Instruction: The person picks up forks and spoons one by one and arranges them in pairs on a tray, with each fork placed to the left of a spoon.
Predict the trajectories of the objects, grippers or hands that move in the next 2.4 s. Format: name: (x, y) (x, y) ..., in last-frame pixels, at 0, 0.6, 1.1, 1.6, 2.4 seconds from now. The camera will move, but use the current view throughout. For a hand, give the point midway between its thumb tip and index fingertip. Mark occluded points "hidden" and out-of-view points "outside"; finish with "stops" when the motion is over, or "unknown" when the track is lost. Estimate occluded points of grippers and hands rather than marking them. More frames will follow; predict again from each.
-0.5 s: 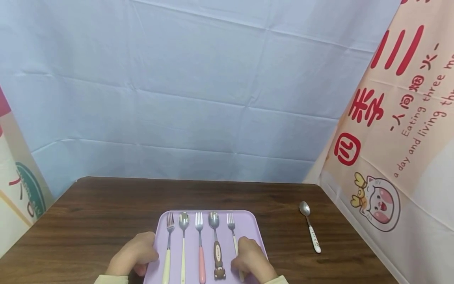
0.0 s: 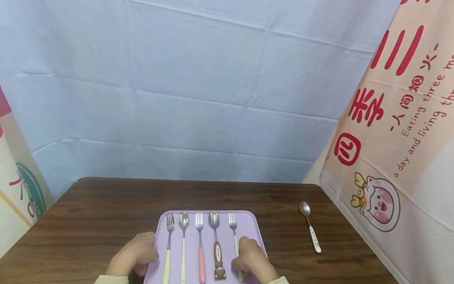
right hand: (244, 261) (241, 257) (240, 261) (245, 255) (270, 243)

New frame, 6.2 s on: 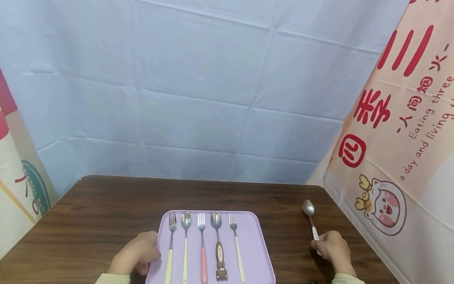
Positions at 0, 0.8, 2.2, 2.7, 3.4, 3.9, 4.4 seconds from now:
spoon with white patterned handle: (314, 227) (306, 226) (264, 229) (256, 235) (252, 240) (251, 243) hidden
right hand: (320, 245) (314, 243) (278, 249) (270, 253) (266, 261) (265, 266) unknown

